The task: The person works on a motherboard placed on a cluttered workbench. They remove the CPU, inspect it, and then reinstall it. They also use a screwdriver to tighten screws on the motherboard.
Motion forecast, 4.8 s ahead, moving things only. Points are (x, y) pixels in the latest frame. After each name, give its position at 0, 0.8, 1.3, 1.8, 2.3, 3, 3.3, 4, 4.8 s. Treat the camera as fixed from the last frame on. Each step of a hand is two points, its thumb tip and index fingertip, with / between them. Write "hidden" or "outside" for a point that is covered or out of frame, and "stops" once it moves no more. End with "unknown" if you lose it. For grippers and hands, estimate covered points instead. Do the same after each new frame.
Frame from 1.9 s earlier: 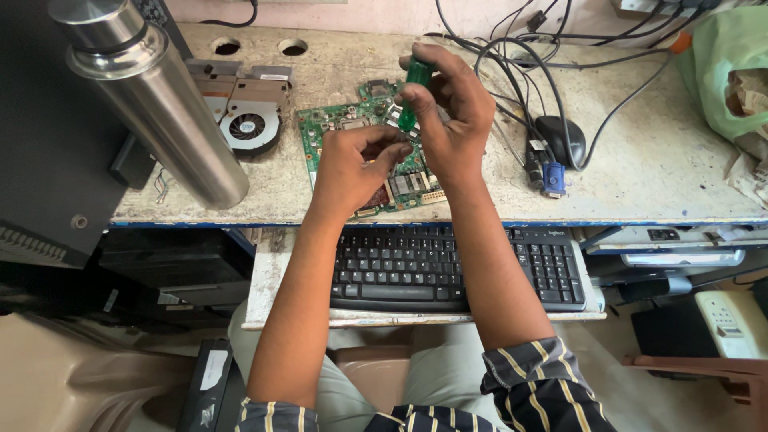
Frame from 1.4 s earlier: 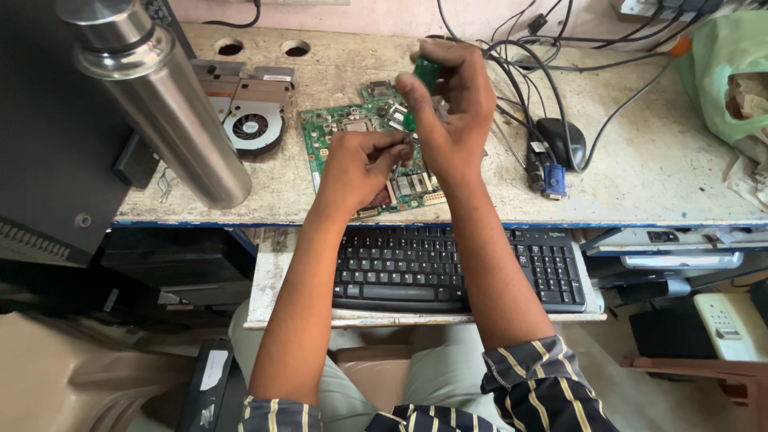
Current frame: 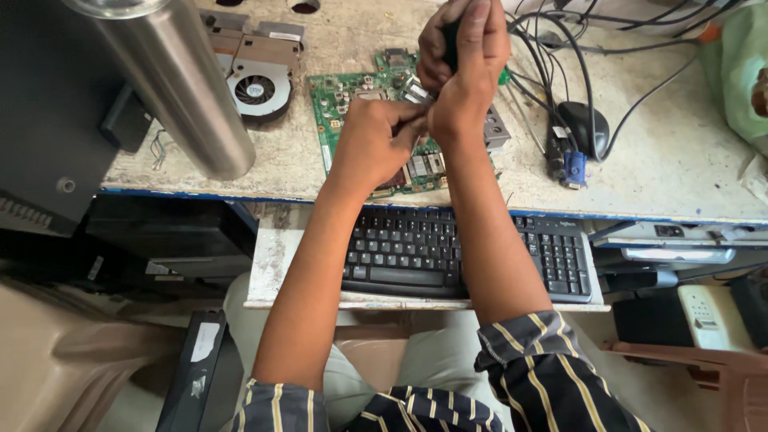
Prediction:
large green-handled screwdriver: (446, 62) (450, 54) (434, 81) (436, 82) (432, 73) (415, 72) (424, 76) (472, 71) (476, 80)
left hand: (424, 124)/(431, 113) (427, 133)/(418, 133) (427, 132)/(425, 120) (429, 134)/(421, 121) (425, 134)/(420, 113) (415, 137)/(415, 126) (424, 137)/(420, 121) (407, 164)/(419, 137) (383, 163)/(392, 143)
right hand: (489, 12)/(458, 32) outside/(470, 33) (447, 37)/(438, 13) (441, 48)/(452, 12) (412, 68)/outside (404, 88)/(429, 42) (413, 97)/(433, 68) (457, 78)/(488, 44) (466, 84)/(513, 46)

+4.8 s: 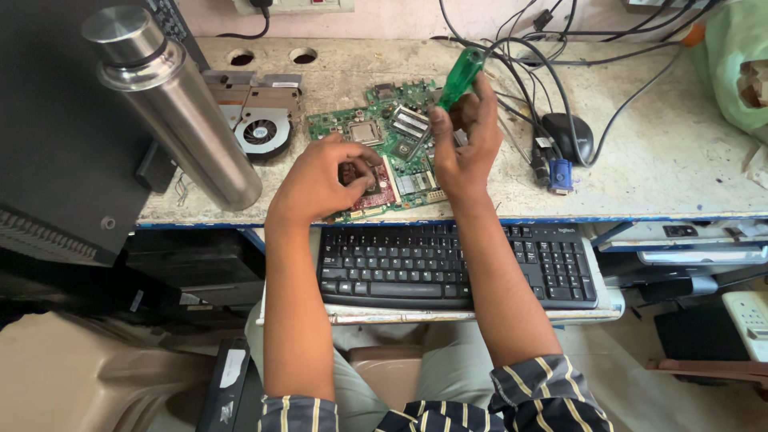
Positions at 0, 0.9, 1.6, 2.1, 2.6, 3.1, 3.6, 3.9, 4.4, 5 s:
large green-handled screwdriver: (445, 102) (435, 119) (421, 121) (426, 108) (395, 115) (408, 126) (414, 131) (409, 131) (414, 129) (424, 123)
left hand: (371, 183)/(378, 165) (404, 184)/(407, 168) (401, 182)/(407, 169) (410, 188)/(410, 176) (399, 179)/(408, 171) (408, 184)/(409, 171) (407, 178)/(412, 171) (408, 167)/(422, 162) (412, 172)/(412, 151) (404, 172)/(409, 158)
right hand: (437, 106)/(473, 69) (432, 131)/(466, 79) (406, 133)/(451, 82) (413, 84)/(413, 60) (427, 65)/(410, 98) (422, 91)/(414, 75) (444, 83)/(422, 79) (433, 81)/(415, 73) (402, 103)/(425, 59) (393, 136)/(398, 94)

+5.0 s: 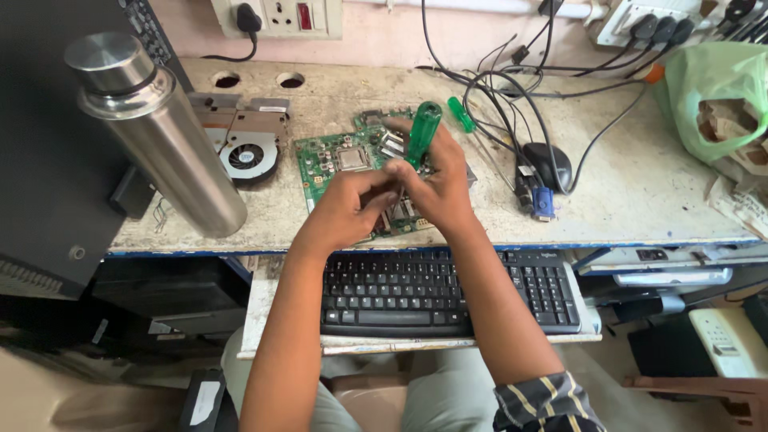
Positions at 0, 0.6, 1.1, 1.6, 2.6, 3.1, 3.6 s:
large green-handled screwdriver: (415, 152) (404, 148) (410, 152) (424, 139) (446, 132) (461, 132) (491, 154)
left hand: (395, 199)/(400, 185) (394, 196)/(400, 184) (395, 201)/(394, 192) (384, 196)/(391, 183) (387, 217)/(388, 212) (392, 220)/(389, 209) (400, 200)/(386, 175)
right hand: (386, 166)/(392, 125) (386, 184)/(398, 166) (385, 187)/(386, 168) (404, 167)/(397, 159) (433, 151)/(417, 150) (445, 146)/(429, 144) (477, 168)/(493, 172)

